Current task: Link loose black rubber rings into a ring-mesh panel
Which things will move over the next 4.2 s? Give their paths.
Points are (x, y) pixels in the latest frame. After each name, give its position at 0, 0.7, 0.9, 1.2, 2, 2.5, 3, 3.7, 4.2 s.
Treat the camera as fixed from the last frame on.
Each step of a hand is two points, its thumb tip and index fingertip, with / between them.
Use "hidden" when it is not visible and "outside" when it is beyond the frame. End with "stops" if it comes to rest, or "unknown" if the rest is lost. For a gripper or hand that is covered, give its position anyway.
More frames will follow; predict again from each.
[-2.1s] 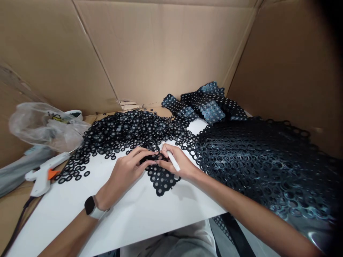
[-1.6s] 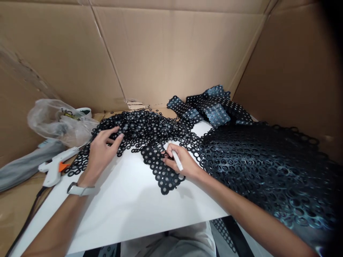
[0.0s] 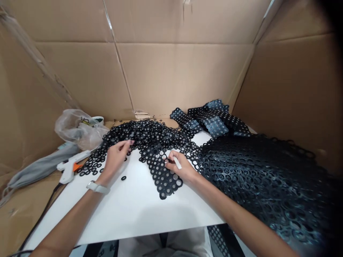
black rubber ring-mesh strip: (162, 173) (163, 165) (163, 165) (164, 166) (161, 173) (160, 170) (162, 167) (160, 174) (160, 170)
left hand: (131, 141)/(134, 142) (142, 151)/(145, 150) (143, 154)/(143, 153) (145, 162)/(144, 160) (155, 164)/(161, 159) (130, 143)/(129, 138) (146, 158)/(144, 160) (156, 161)/(156, 160) (125, 141)/(126, 138)
right hand: (167, 166)/(173, 162) (170, 158)/(175, 156) (170, 159)/(174, 155) (170, 159)/(174, 156) (163, 162)/(171, 161) (165, 162)/(171, 160) (166, 159)/(172, 158) (161, 162)/(168, 163) (164, 162)/(169, 162)

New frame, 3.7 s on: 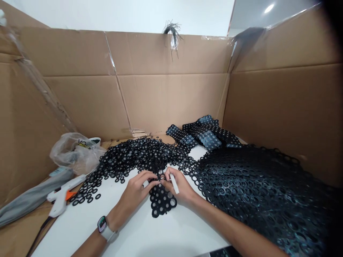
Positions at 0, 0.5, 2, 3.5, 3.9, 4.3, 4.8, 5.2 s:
white marker pen: (174, 183) (174, 182) (172, 187) (171, 190) (174, 183) stops
left hand: (157, 180)/(157, 180) (125, 162)/(125, 158) (152, 176)/(156, 176) (130, 160)/(121, 147) (149, 184)/(148, 184) (143, 173)/(146, 171) (157, 179)/(159, 177) (132, 162)/(131, 154)
right hand: (162, 182)/(169, 181) (165, 181)/(170, 181) (162, 186)/(168, 185) (175, 195)/(168, 190) (171, 186)/(170, 183) (170, 186)/(170, 183) (168, 189)/(167, 186) (171, 188)/(169, 183)

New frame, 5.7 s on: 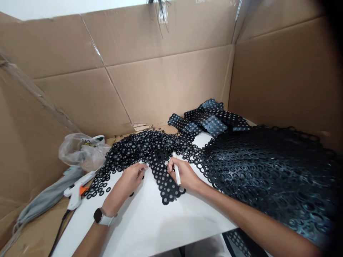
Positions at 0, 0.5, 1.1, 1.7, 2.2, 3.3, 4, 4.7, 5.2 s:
black rubber ring-mesh strip: (166, 181) (169, 186) (165, 185) (164, 188) (165, 187) (161, 182) (162, 180) (161, 179) (159, 177)
left hand: (143, 169)/(148, 169) (163, 175)/(170, 169) (149, 165)/(152, 161) (160, 171)/(161, 171) (126, 153)/(123, 146) (149, 164)/(152, 171) (159, 175)/(162, 166) (141, 159)/(137, 148) (157, 172)/(159, 164)
right hand: (174, 174)/(171, 173) (173, 175)/(170, 173) (172, 178)/(169, 177) (171, 181)/(169, 178) (175, 184)/(173, 179) (161, 177)/(175, 175) (165, 177)/(174, 170) (162, 174)/(173, 170) (162, 174)/(175, 168)

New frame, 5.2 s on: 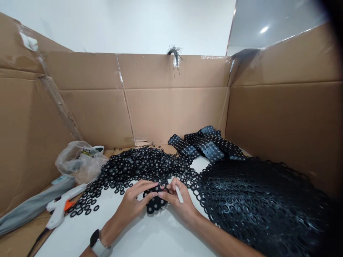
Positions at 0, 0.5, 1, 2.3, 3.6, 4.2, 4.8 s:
black rubber ring-mesh strip: (156, 199) (155, 202) (158, 195) (159, 194) (161, 206) (161, 204) (162, 202)
left hand: (155, 193)/(159, 184) (138, 173)/(142, 176) (157, 191)/(160, 184) (146, 179)/(147, 168) (157, 188)/(158, 196) (158, 193)/(163, 187) (161, 195)/(164, 193)
right hand: (161, 195)/(174, 191) (159, 196)/(174, 194) (162, 191)/(176, 189) (163, 188)/(178, 188) (162, 194)/(174, 192) (163, 191)/(175, 189) (165, 196)/(173, 194)

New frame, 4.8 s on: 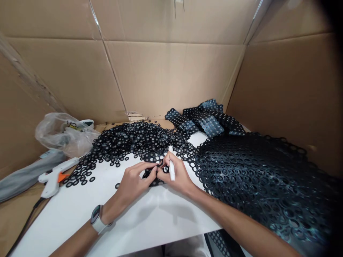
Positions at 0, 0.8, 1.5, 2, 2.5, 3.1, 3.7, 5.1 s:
white marker pen: (172, 166) (180, 160) (169, 157) (231, 147) (196, 154) (175, 159) (168, 154) (167, 153)
black rubber ring-mesh strip: (156, 175) (157, 173) (164, 201) stops
left hand: (155, 168)/(158, 167) (154, 164)/(155, 160) (154, 163)/(156, 157) (152, 165)/(154, 164) (121, 147)/(124, 140) (128, 153)/(131, 150) (148, 160)/(150, 155) (130, 149)/(130, 141)
right hand: (159, 170)/(168, 168) (166, 151)/(173, 165) (164, 162)/(165, 161) (181, 143)/(184, 146) unknown

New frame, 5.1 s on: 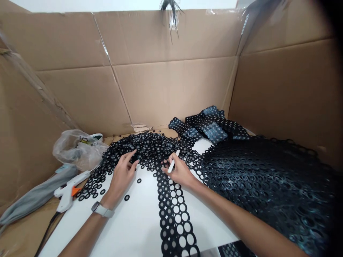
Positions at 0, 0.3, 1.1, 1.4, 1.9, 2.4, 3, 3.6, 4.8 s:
black rubber ring-mesh strip: (174, 211) (174, 211) (179, 205) (184, 195) (183, 196) (184, 191) (181, 187) (183, 186) (178, 185)
left hand: (137, 160)/(137, 152) (159, 175)/(161, 167) (153, 168)/(155, 173) (141, 161)/(140, 153) (160, 173)/(160, 165) (147, 164)/(149, 164) (158, 171)/(160, 163) (141, 162)/(140, 157) (154, 170)/(157, 163)
right hand: (164, 170)/(171, 164) (164, 172)/(172, 162) (166, 173)/(172, 165) (169, 165)/(176, 159) (166, 173)/(172, 164) (170, 168)/(176, 162) (166, 170)/(172, 164) (170, 172)/(174, 163) (169, 174)/(175, 164)

